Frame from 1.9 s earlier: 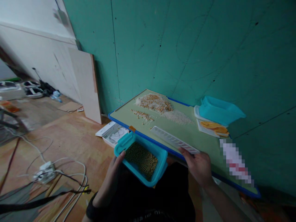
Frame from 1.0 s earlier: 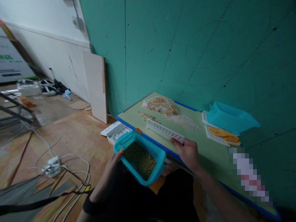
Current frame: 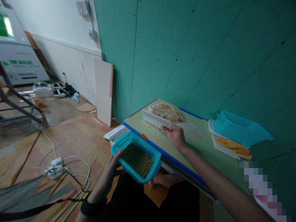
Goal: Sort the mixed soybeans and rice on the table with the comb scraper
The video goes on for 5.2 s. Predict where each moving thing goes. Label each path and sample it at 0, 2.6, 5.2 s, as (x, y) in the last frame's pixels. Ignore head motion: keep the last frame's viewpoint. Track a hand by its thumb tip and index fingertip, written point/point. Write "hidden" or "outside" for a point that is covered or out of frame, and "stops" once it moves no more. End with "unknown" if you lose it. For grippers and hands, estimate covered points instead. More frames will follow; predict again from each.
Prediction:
teal plastic container of soybeans: (136, 157) (145, 165) hidden
white slotted comb scraper: (157, 121) (179, 134) (172, 134)
left hand: (121, 149)/(124, 149) (129, 155)/(131, 151) unknown
right hand: (162, 126)/(162, 129) (185, 140)/(183, 141) (177, 140)/(177, 144)

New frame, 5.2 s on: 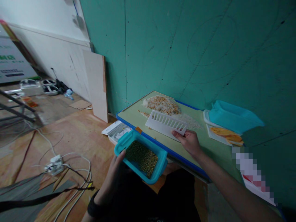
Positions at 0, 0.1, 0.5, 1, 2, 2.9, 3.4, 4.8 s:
teal plastic container of soybeans: hidden hidden (141, 156) (139, 157) (137, 158) (138, 158) (126, 150) (120, 142)
white slotted comb scraper: (166, 125) (166, 126) (161, 134) (160, 114) (150, 108) (147, 108) (144, 110) (139, 117)
right hand: (172, 131)/(172, 135) (171, 132)/(171, 134) (168, 141)/(166, 140) (164, 121)/(164, 125) (152, 113)/(154, 117) (149, 113)/(151, 118) (148, 115)/(148, 117) (145, 123)/(145, 126)

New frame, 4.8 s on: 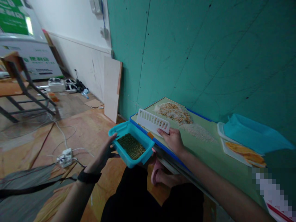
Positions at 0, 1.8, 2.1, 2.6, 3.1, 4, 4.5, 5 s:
teal plastic container of soybeans: (131, 144) (148, 162) (148, 162) (149, 161) (150, 162) (151, 162) stops
white slotted comb scraper: (153, 123) (177, 123) (174, 123) (172, 124) (171, 126) (171, 128) (179, 135) (181, 140)
left hand: (116, 135)/(122, 136) (135, 151)/(136, 151) (135, 151)/(135, 151) (136, 150)/(135, 149) (136, 152)/(137, 151) (138, 151)/(140, 150) (139, 154)/(141, 150) (138, 153)/(138, 148)
right hand: (158, 129)/(158, 132) (182, 128)/(181, 128) (179, 129)/(179, 128) (178, 131)/(177, 130) (177, 132)/(176, 131) (177, 135)/(176, 134) (186, 142)/(184, 141) (187, 146)/(185, 147)

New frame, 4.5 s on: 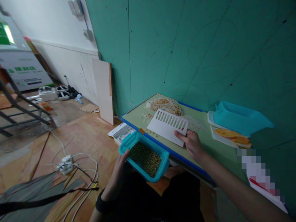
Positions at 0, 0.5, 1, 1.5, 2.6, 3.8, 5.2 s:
teal plastic container of soybeans: (144, 157) (145, 157) (144, 157) (143, 157) (135, 152) (137, 154) (142, 154)
white slotted comb scraper: (168, 127) (169, 132) (170, 127) (168, 129) (154, 114) (170, 109) (165, 115)
left hand: (130, 150)/(133, 146) (130, 149)/(131, 145) (127, 147)/(131, 146) (127, 147)/(131, 148) (118, 144)/(122, 143) (119, 146)/(125, 144) (128, 149)/(131, 147)
right hand: (173, 133)/(174, 133) (174, 137)/(175, 138) (173, 133)/(174, 135) (172, 134)/(173, 136) (157, 119)/(159, 121) (173, 113)/(175, 113) (170, 119)/(171, 118)

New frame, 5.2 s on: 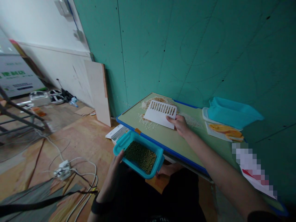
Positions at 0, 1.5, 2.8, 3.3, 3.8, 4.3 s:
white slotted comb scraper: (160, 114) (155, 117) (158, 120) (168, 125) (165, 126) (160, 128)
right hand: (165, 118)/(167, 117) (161, 122)/(162, 120) (164, 124)/(164, 122) (173, 129)/(173, 127) (170, 131)/(171, 132) (165, 132)/(166, 133)

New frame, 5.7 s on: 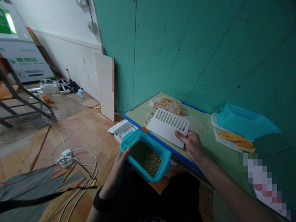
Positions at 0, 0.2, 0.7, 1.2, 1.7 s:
white slotted comb scraper: (168, 127) (168, 128) (168, 128) (168, 130) (176, 128)
right hand: (174, 132)/(174, 132) (174, 132)/(174, 133) (175, 133)/(174, 133) (173, 136)/(173, 137) (179, 134)/(179, 136)

